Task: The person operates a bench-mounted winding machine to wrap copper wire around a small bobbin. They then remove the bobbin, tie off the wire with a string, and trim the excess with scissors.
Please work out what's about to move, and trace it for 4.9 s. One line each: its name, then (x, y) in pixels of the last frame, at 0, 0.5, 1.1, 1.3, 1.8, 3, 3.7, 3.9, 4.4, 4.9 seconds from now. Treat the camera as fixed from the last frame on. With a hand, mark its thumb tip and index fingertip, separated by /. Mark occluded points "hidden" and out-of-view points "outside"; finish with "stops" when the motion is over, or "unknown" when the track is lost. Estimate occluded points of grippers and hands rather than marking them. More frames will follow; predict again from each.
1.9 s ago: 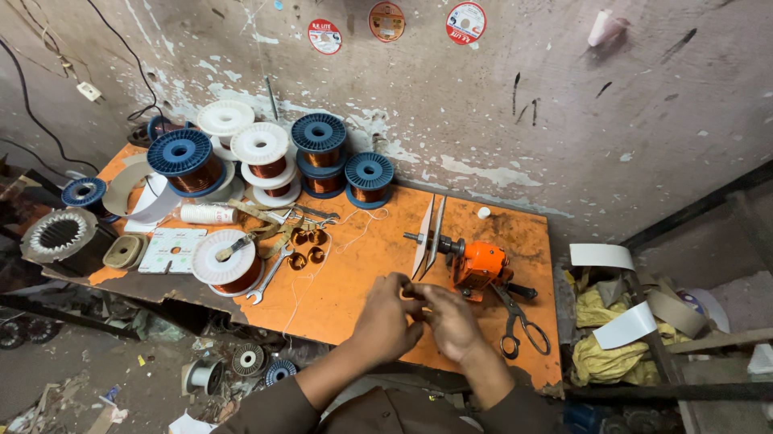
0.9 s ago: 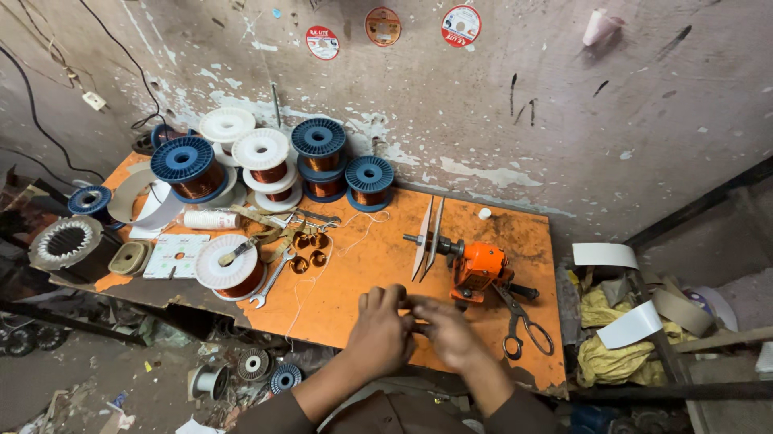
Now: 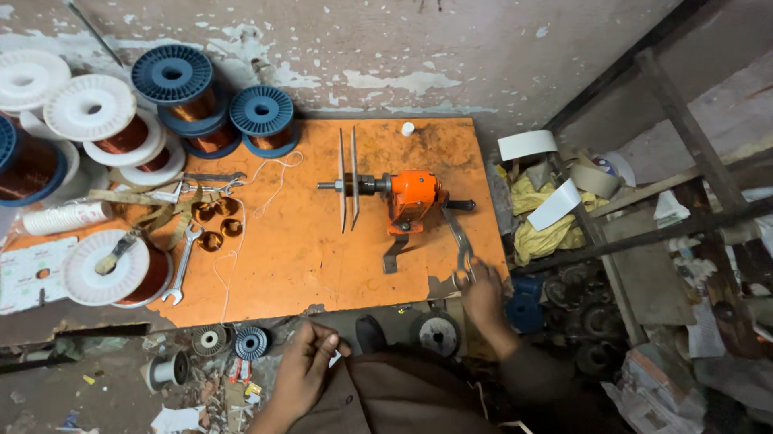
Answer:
large metal scissors: (463, 251) (431, 352) (424, 340) (457, 301) (450, 255) stops
left hand: (335, 339)/(334, 341) (347, 352)/(344, 349) (352, 355)/(347, 352) (360, 355)/(357, 351) (400, 279)/(398, 279) (393, 272)/(395, 276) (387, 297)/(385, 278) (372, 311)/(371, 299) (332, 249)/(352, 232) (348, 236)/(353, 226)
right hand: (465, 277)/(472, 259) (454, 380)/(461, 357) (451, 364)/(460, 341) (472, 326)/(486, 319) (430, 290)/(431, 299) (390, 277)/(390, 285) (410, 271)/(409, 260) (379, 255)/(373, 249) (357, 238)/(353, 244) (358, 235)/(361, 228)

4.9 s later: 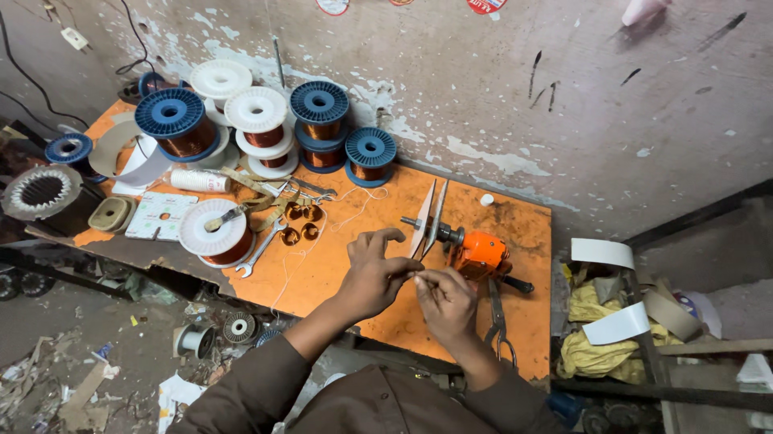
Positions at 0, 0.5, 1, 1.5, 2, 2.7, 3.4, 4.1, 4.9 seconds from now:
left hand: (410, 274)/(418, 267) (411, 265)/(418, 263) (408, 274)/(419, 257) (421, 255)/(422, 258) (422, 253)/(423, 245) (416, 246)/(413, 239) (401, 236)/(391, 224) (434, 217)/(434, 217) (438, 231)/(411, 212)
right hand: (420, 276)/(424, 271) (434, 264)/(436, 263) (423, 266)/(429, 260) (428, 267)/(433, 262) (428, 243)/(430, 234) (425, 232)/(425, 220) (445, 256)/(449, 226) (480, 208)/(470, 188) (442, 216)/(442, 207)

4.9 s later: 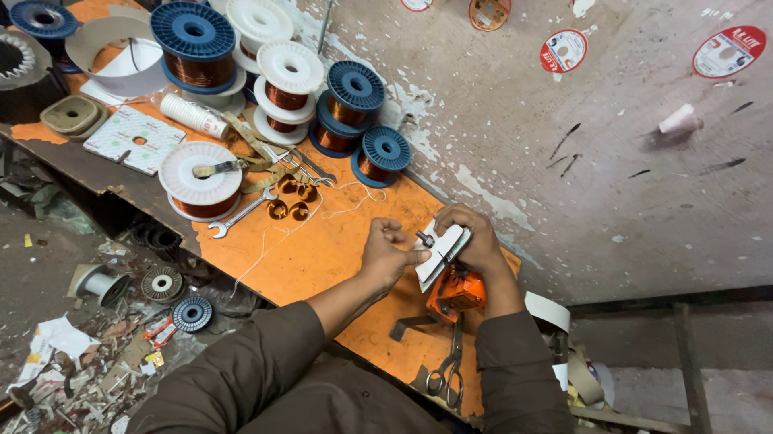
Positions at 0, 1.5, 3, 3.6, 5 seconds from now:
plain white square plate: (437, 251) (435, 251) (434, 251) (431, 251) (336, 272)
green-printed square plate: (449, 257) (447, 257) (443, 260) (439, 262) (328, 292)
left hand: (427, 253)/(404, 225) (429, 255)/(403, 204) (410, 222)/(405, 224) (399, 215)/(388, 223) (308, 269)/(312, 251)
right hand: (439, 240)/(443, 233) (440, 244)/(434, 235) (436, 244)/(429, 236) (434, 246)/(427, 238) (345, 283)/(334, 275)

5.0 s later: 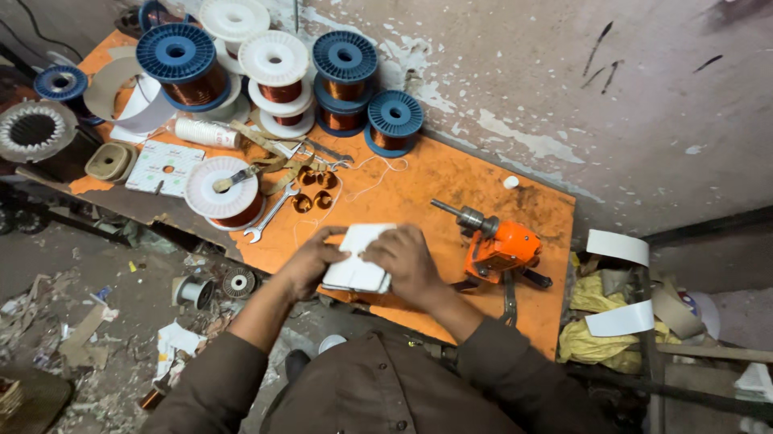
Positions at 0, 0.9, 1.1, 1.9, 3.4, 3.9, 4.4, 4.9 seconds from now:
plain white square plate: (360, 256) (382, 257) (416, 235) stops
small copper wire coil: hidden hidden (372, 281) (372, 313) (376, 287) (382, 291) (387, 281) (394, 298)
small cream bobbin core: hidden hidden (372, 281) (372, 312) (375, 290) (383, 292) (387, 281) (394, 290)
left hand: (345, 253)/(347, 234) (322, 282)/(313, 265) (322, 301)/(331, 287) (323, 319)/(347, 289) (364, 302)/(367, 283) (361, 305)/(364, 274) (378, 290)/(375, 274) (381, 303)/(380, 290)
right hand: (380, 261)/(366, 256) (381, 283)/(402, 252) (402, 254)/(429, 238) (376, 323)/(372, 312) (385, 300)/(375, 278) (396, 286)/(387, 283) (395, 289)/(398, 274) (396, 299)/(408, 282)

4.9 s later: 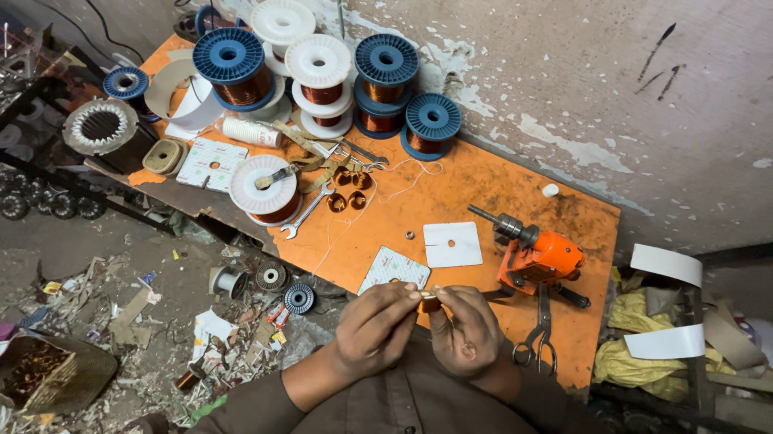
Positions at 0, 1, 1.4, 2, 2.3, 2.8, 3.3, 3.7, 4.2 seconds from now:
small copper wire coil: (429, 303) (432, 322) (432, 325) (435, 336) (435, 331) (430, 322) (430, 324) (432, 327) (428, 314)
small cream bobbin core: (429, 294) (431, 315) (434, 315) (435, 328) (435, 324) (431, 318) (430, 316) (433, 319) (428, 299)
left hand: (415, 307)/(415, 293) (414, 337)/(426, 323) (416, 329)/(426, 312) (422, 336)/(419, 328) (423, 333)/(415, 320) (421, 336)/(420, 328) (414, 327)/(412, 308) (421, 330)/(415, 322) (414, 315)/(408, 300)
right hand: (430, 303)/(443, 288) (439, 333)/(450, 320) (435, 331)/(446, 326) (442, 346)/(458, 325) (438, 341)/(459, 324) (428, 334)/(444, 333) (431, 332)/(447, 329) (436, 340)/(452, 330) (429, 318)/(445, 306)

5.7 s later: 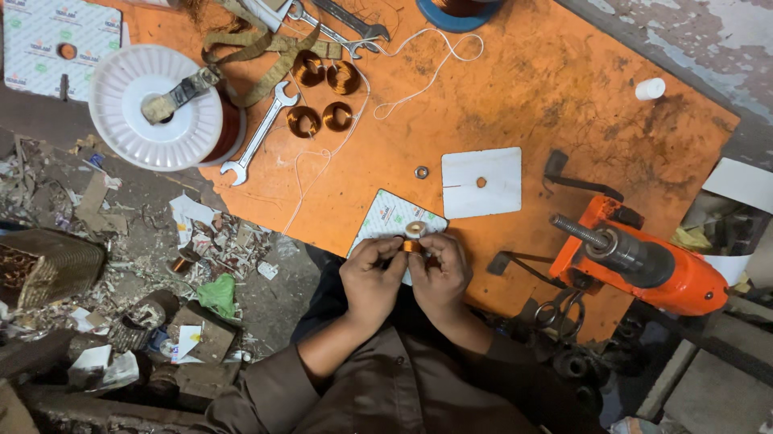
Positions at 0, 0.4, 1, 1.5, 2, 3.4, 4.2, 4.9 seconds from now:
small copper wire coil: (411, 246) (411, 253) (405, 253) (396, 237) (383, 214) (246, 280) (333, 198) (373, 183)
thin white string: (353, 130) (353, 130) (353, 130) hidden hidden (318, 163) (366, 174) (326, 200)
left hand: (400, 249)/(395, 241) (404, 261)/(401, 247) (397, 253)/(398, 241) (388, 247)/(387, 234) (373, 223)/(374, 214) (235, 290)/(232, 279) (322, 202)/(317, 192) (361, 187)/(355, 179)
right hand: (417, 249)/(427, 240) (414, 260)/(423, 248) (420, 250)/(415, 241) (415, 231)/(410, 225) (399, 206)/(392, 198) (339, 190)/(339, 190) (416, 193)/(419, 188) (404, 210)/(415, 197)

